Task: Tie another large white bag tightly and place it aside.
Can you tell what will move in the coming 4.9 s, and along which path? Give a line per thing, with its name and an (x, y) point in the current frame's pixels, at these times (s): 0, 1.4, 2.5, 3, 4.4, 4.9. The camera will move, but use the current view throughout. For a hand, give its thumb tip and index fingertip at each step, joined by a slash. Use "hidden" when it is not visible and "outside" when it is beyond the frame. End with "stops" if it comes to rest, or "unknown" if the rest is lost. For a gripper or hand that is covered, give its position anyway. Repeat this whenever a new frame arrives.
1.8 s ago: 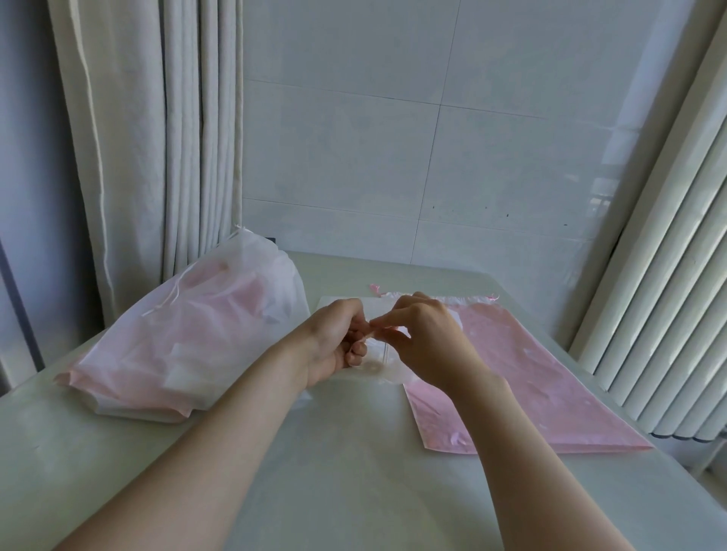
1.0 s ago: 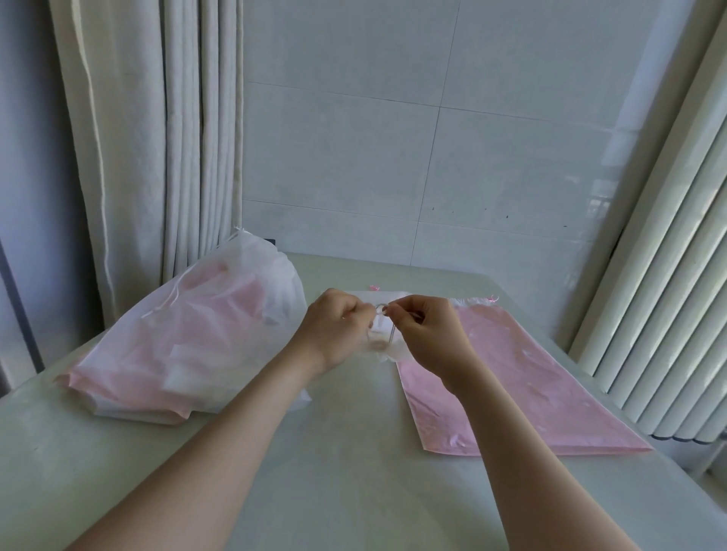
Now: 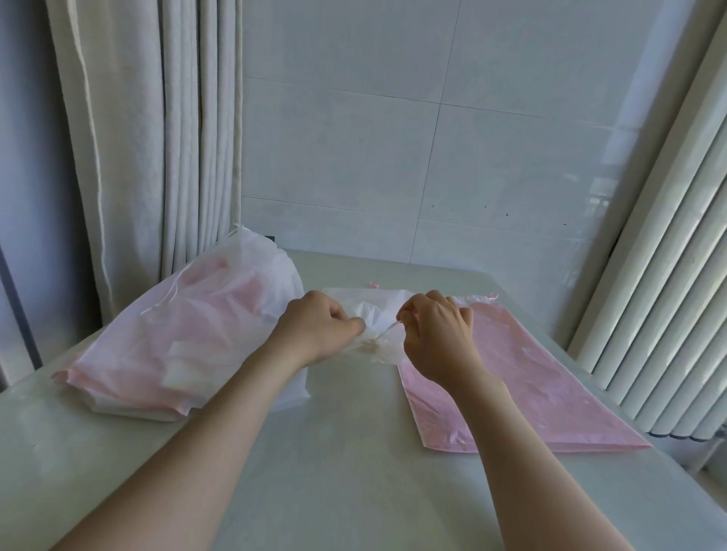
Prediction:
large translucent white drawstring bag: (377, 312) (371, 310) (375, 288) (376, 291) (379, 330) (378, 329)
left hand: (354, 324)/(347, 340) (349, 341)/(340, 352) (358, 303)/(357, 310) (356, 305)/(351, 314) (362, 305)/(373, 323) (368, 306)/(368, 325)
right hand: (417, 314)/(403, 319) (390, 329)/(384, 332) (398, 311)/(394, 317) (392, 301)/(404, 315) (382, 308)/(367, 312) (386, 315)/(383, 326)

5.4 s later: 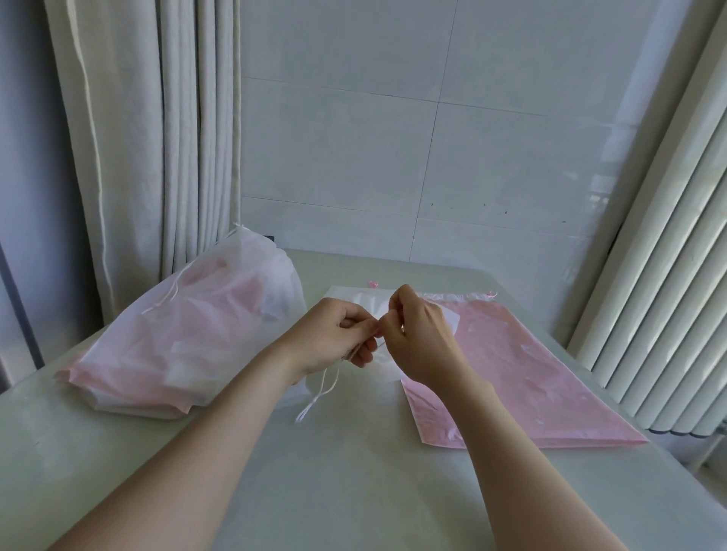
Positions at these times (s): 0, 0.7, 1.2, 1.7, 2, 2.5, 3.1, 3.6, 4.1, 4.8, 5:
left hand: (378, 321)/(379, 338) (401, 350)/(388, 365) (382, 336)/(384, 354) (377, 327)/(377, 342) (372, 341)/(369, 344) (363, 319)/(368, 314) (343, 274)/(346, 294) (335, 270)/(325, 283) (340, 319)/(338, 324) (353, 330)/(347, 333) (344, 327)/(338, 329)
right hand: (394, 315)/(399, 321) (410, 289)/(409, 285) (412, 314)/(398, 311) (362, 342)/(368, 331) (375, 330)/(362, 331) (375, 317)/(370, 324) (390, 303)/(386, 314) (376, 313)/(373, 318) (401, 315)/(394, 318) (422, 308)/(414, 308) (425, 313)/(415, 311)

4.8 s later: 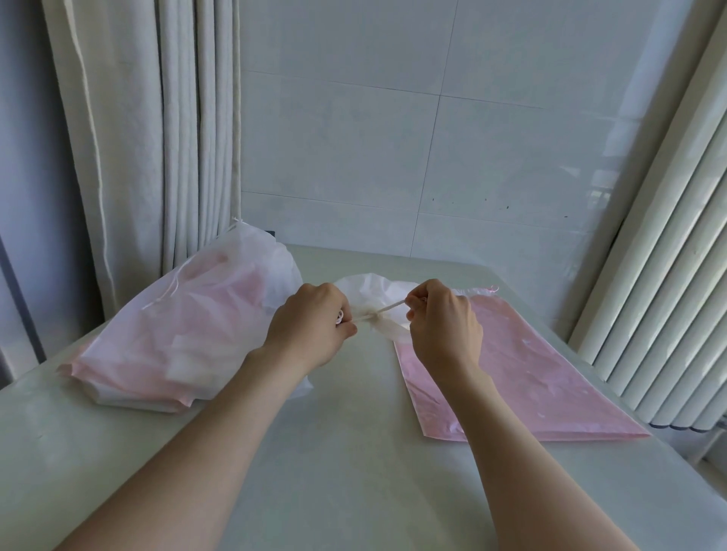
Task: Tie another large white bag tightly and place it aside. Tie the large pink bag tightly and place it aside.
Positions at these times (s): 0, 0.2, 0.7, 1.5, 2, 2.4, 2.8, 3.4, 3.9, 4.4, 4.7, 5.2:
large translucent white drawstring bag: (376, 296) (376, 296) (372, 284) (404, 269) (446, 253) (465, 242) (303, 298) (225, 330) (208, 349) (231, 340) (216, 333) (216, 333)
large pink drawstring bag: (510, 366) (510, 366) (510, 366) (510, 366) (510, 366) (510, 366) (510, 366) (510, 366) (510, 366) (510, 366) (510, 366) (498, 356)
left hand: (354, 324)/(348, 327) (345, 321)/(340, 323) (340, 300)/(328, 304) (343, 278)/(339, 278) (382, 252)/(365, 227) (372, 239)/(380, 173) (236, 234)/(254, 197) (247, 292)/(209, 244) (243, 296)/(222, 268) (258, 295)/(244, 256) (341, 298)/(343, 290) (366, 319)/(365, 324)
right hand: (423, 302)/(416, 302) (427, 307)/(416, 306) (426, 292)/(422, 289) (447, 283)/(462, 233) (500, 263)/(525, 265) (514, 253)/(540, 231) (387, 271)/(396, 235) (265, 311)/(243, 236) (245, 288)/(252, 259) (322, 299)/(315, 291) (391, 335)/(395, 324) (437, 328)/(435, 309)

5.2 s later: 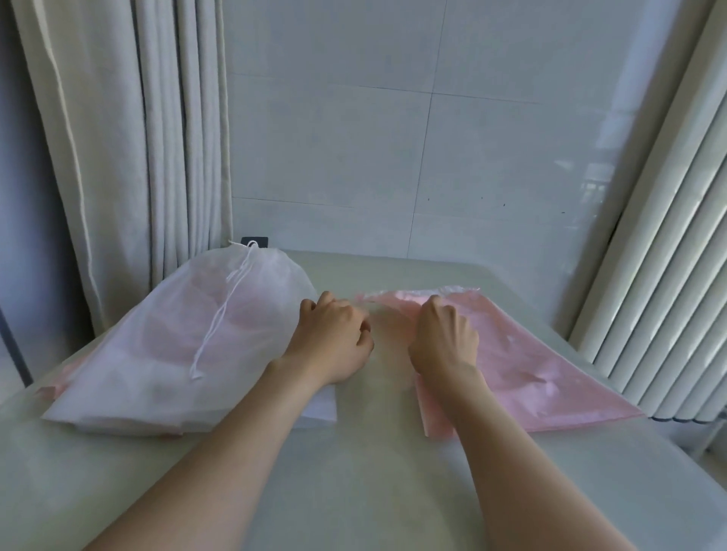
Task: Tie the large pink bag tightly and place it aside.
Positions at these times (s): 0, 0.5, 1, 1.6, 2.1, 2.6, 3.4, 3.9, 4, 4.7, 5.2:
large pink drawstring bag: (500, 358) (422, 261) (421, 304) (398, 302) (399, 302) (401, 292) (384, 302) (378, 299) (378, 299) (383, 303) (384, 303)
left hand: (364, 328)/(364, 334) (348, 299)/(303, 231) (353, 302)/(356, 293) (374, 339)/(387, 333) (366, 321)/(366, 296) (344, 305)/(311, 267) (317, 291)/(299, 290) (285, 271)/(273, 286) (271, 267)/(262, 282) (241, 274)/(245, 282) (315, 275)/(309, 280)
right hand: (438, 335)/(435, 316) (447, 316)/(425, 279) (458, 335)/(437, 314) (417, 294)/(411, 284) (437, 330)/(428, 326) (472, 317)/(460, 291) (448, 350)/(449, 304) (475, 332)/(464, 313) (480, 331)/(469, 310) (524, 322)/(505, 311) (483, 309)/(478, 326)

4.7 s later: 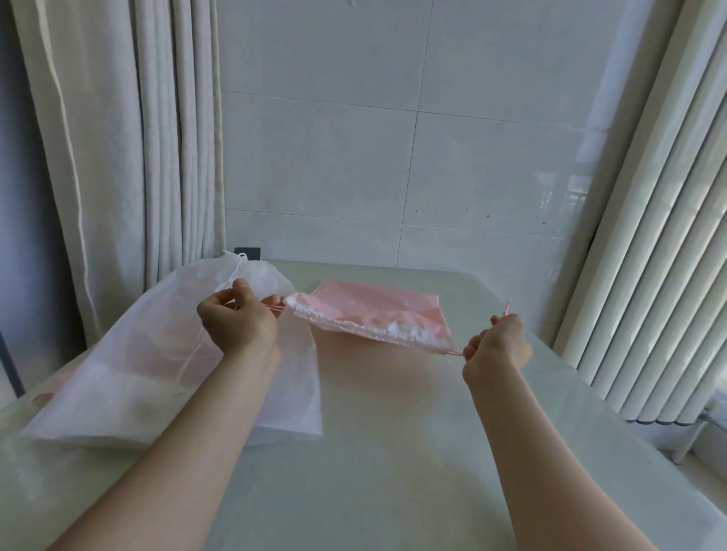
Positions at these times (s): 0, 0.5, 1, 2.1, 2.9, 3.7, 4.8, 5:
left hand: (234, 283)/(238, 290) (305, 284)/(300, 288) (313, 303)/(292, 339) (358, 334)/(329, 352) (337, 323)/(334, 334) (321, 300)/(318, 316) (332, 309)/(335, 316) (357, 320)/(362, 321)
right hand: (503, 327)/(486, 316) (465, 314)/(461, 330) (448, 312)/(451, 313) (405, 336)/(430, 348) (411, 325)/(426, 349) (430, 311)/(430, 336) (387, 320)/(374, 329) (385, 331)/(380, 346)

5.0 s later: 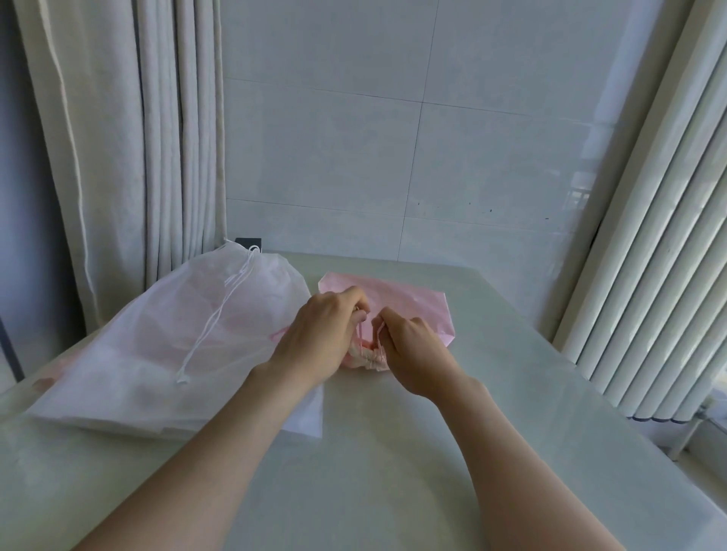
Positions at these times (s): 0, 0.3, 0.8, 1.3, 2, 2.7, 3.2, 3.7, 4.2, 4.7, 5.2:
large pink drawstring bag: (386, 310) (389, 312) (393, 309) (393, 309) (396, 327) (382, 321) (377, 315) (378, 309) (384, 304) (389, 312) (387, 306)
left hand: (358, 311)/(363, 312) (368, 324)/(377, 297) (364, 346)/(379, 292) (383, 342)/(384, 263) (366, 324)/(371, 324) (403, 355)/(402, 355) (386, 331)/(380, 324) (383, 329)/(378, 325) (359, 328)/(376, 324) (342, 282)/(343, 299) (371, 313)/(355, 326)
right hand: (387, 323)/(381, 337) (394, 335)/(381, 354) (376, 322)/(370, 333) (382, 316)/(370, 326) (447, 320)/(441, 335) (432, 275)/(414, 265) (392, 324)/(385, 310) (380, 332)/(370, 331) (385, 322)/(383, 340) (397, 309)/(394, 326) (388, 318)/(386, 327)

